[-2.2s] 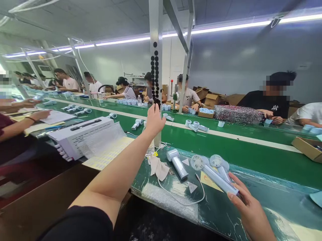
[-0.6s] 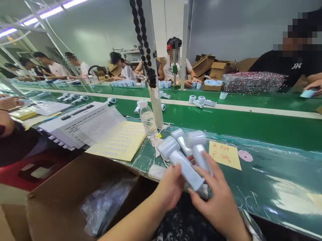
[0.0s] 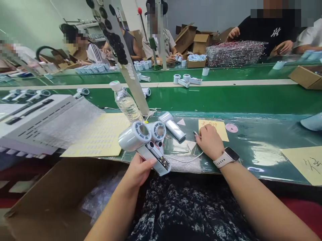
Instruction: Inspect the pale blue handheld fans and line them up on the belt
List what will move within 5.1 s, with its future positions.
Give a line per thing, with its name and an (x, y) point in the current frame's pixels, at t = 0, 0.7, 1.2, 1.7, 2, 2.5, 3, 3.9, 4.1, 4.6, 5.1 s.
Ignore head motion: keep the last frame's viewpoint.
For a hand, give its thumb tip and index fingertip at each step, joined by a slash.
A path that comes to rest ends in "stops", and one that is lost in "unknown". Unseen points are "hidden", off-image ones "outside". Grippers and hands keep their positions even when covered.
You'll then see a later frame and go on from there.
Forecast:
pale blue handheld fan: (142, 146) (145, 149) (144, 154) (141, 163) (144, 162) (130, 187) (137, 196) (157, 196) (158, 199) (141, 186) (141, 159)
pale blue handheld fan: (158, 137) (160, 139) (158, 140) (156, 148) (157, 148) (143, 174) (154, 190) (178, 196) (174, 199) (159, 181) (187, 150)
white charging cable: (189, 161) (173, 194) (167, 203) (165, 206) (166, 206) (169, 179) stops
small white wiping cloth: (152, 138) (152, 138) (152, 138) (152, 138) (152, 138) (152, 138) (158, 167) (166, 165) (166, 175) (154, 133) (158, 137)
left hand: (157, 158)/(158, 149) (120, 144)/(155, 146) (120, 151)/(155, 153) (114, 168)/(154, 161) (119, 164)/(154, 159) (110, 187)/(141, 183) (113, 190)/(148, 195) (145, 174)/(176, 191) (151, 175)/(180, 182) (121, 171)/(152, 185) (143, 156)/(149, 140)
right hand: (197, 132)/(201, 137) (173, 175)/(174, 184) (167, 183)/(172, 195) (172, 176)/(178, 194) (172, 176)/(176, 190) (167, 135)/(162, 134) (156, 163)/(158, 161) (160, 171)/(147, 155) (161, 187)/(145, 174) (152, 125)/(158, 109) (178, 175)/(174, 153)

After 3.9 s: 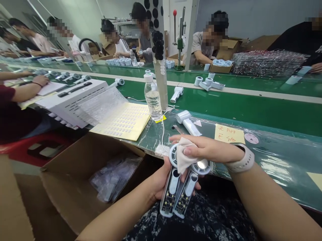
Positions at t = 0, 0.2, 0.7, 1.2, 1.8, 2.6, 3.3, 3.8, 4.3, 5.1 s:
pale blue handheld fan: (173, 179) (171, 183) (160, 167) (163, 143) (189, 149) (188, 150) (183, 149) (181, 149) (170, 162) (149, 157)
pale blue handheld fan: (192, 184) (186, 186) (177, 166) (208, 144) (219, 152) (218, 154) (218, 156) (213, 154) (190, 157) (162, 153)
small white wiping cloth: (185, 154) (182, 163) (173, 125) (177, 130) (177, 130) (177, 130) (177, 130) (177, 130) (177, 130) (172, 129)
left hand: (165, 157)/(189, 180) (169, 160)/(192, 174) (146, 149)/(169, 169) (168, 140)/(171, 130) (198, 166)/(197, 150) (197, 167)/(195, 153) (189, 156)/(188, 147) (188, 158)/(185, 150) (153, 151)/(178, 162) (135, 144)/(156, 158)
right hand: (181, 156)/(168, 141) (178, 171)/(164, 158) (175, 117)/(181, 105) (197, 163)/(192, 145) (217, 165)/(209, 154) (215, 164)/(206, 156) (217, 159)/(207, 157) (213, 157)/(205, 159) (188, 165)/(179, 150) (176, 126)/(176, 130)

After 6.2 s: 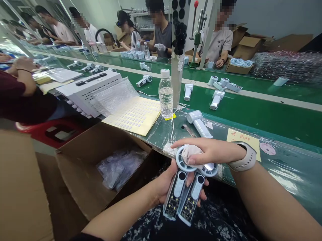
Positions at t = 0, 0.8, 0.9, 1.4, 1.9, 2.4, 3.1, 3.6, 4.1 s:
pale blue handheld fan: (179, 181) (176, 157) (179, 156) (193, 159) (197, 161) (197, 157) (200, 159) (200, 158) (205, 157)
pale blue handheld fan: (197, 186) (189, 143) (203, 147) (226, 168) (231, 168) (242, 168) (227, 164) (222, 162) (229, 163)
small white wiping cloth: (191, 154) hidden hidden hidden hidden hidden (186, 134) stops
left hand: (171, 157)/(207, 188) (172, 161)/(186, 165) (178, 156)/(192, 155) (196, 162)/(206, 147) (211, 173)/(207, 155) (198, 155)/(200, 141) (204, 162)/(197, 144) (199, 154)/(194, 147) (207, 159)/(204, 146)
right hand: (184, 166)/(170, 150) (197, 148)/(190, 142) (203, 158)/(197, 145) (229, 175)/(218, 156) (232, 162)/(217, 160) (246, 161)/(231, 160) (230, 152)/(219, 140) (218, 151)/(209, 147) (231, 154)/(220, 148)

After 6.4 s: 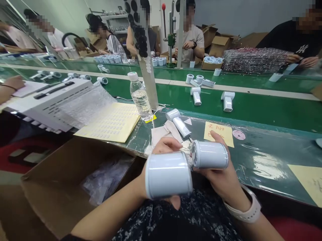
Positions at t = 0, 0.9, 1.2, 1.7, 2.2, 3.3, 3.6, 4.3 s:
pale blue handheld fan: (169, 171) (310, 138) (302, 137) stops
pale blue handheld fan: (209, 155) outside outside outside outside hidden hidden hidden
pale blue handheld fan: (196, 95) (196, 95) (196, 95) (199, 94) (200, 106) (154, 137) (155, 140) (149, 142)
pale blue handheld fan: (228, 100) (228, 100) (228, 100) (209, 91) (216, 96) (168, 131) (168, 132) (164, 134)
white charging cable: (181, 164) (181, 164) (181, 164) (181, 164) (181, 164) (173, 186) (166, 183) (167, 184)
left hand: (183, 213)/(176, 150) (174, 132)/(171, 127) (172, 133)/(169, 126) (167, 134)/(169, 129) (174, 129)/(179, 125) (140, 129)/(163, 135) (136, 133)/(163, 141) (128, 135)/(160, 144)
right hand: (192, 165)/(210, 133) (304, 141)/(318, 133) (257, 118)/(258, 114) (199, 101)/(204, 97) (200, 118)/(205, 115) (179, 161)/(179, 164) (166, 171)/(173, 183) (173, 165)/(174, 179)

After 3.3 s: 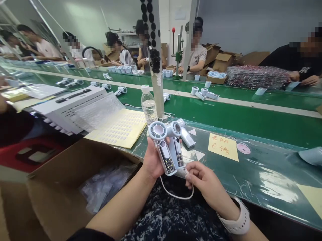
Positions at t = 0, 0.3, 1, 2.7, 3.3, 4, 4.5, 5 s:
pale blue handheld fan: (162, 145) (163, 148) (158, 150) hidden hidden (172, 159) (162, 153) (160, 151)
pale blue handheld fan: (177, 141) (177, 142) (174, 143) hidden hidden (175, 140) (171, 149) (168, 147)
white charging cable: (177, 197) (170, 193) (172, 194) hidden hidden hidden hidden hidden
small round black sticker: hidden hidden (175, 141) hidden hidden (192, 150) (151, 73) (149, 69)
left hand: (151, 137)/(171, 143) (148, 141)/(170, 149) (142, 142)/(168, 152) unknown
right hand: (184, 171)/(184, 174) (172, 179)/(178, 193) (179, 174)/(180, 189) (197, 171)/(201, 167) (197, 171)/(202, 162) (192, 148)/(201, 151) (155, 77)/(160, 75) (159, 88)/(165, 88)

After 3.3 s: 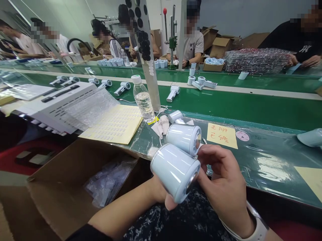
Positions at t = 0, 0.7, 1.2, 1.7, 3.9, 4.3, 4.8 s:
pale blue handheld fan: hidden (169, 152) (160, 146) (158, 145) hidden (169, 135) (163, 136)
pale blue handheld fan: hidden (174, 133) (171, 143) (169, 141) hidden hidden hidden
pale blue handheld fan: (173, 93) (173, 93) (173, 93) (173, 93) (188, 97) (182, 128) (176, 131)
small round black sticker: hidden (190, 142) (140, 60) (137, 55) hidden hidden hidden
right hand: (195, 162)/(200, 153) (190, 140)/(199, 141) (145, 65)/(150, 62) (151, 76)/(158, 76) (185, 101)/(185, 102) (190, 146)/(182, 140) (192, 149)/(190, 150)

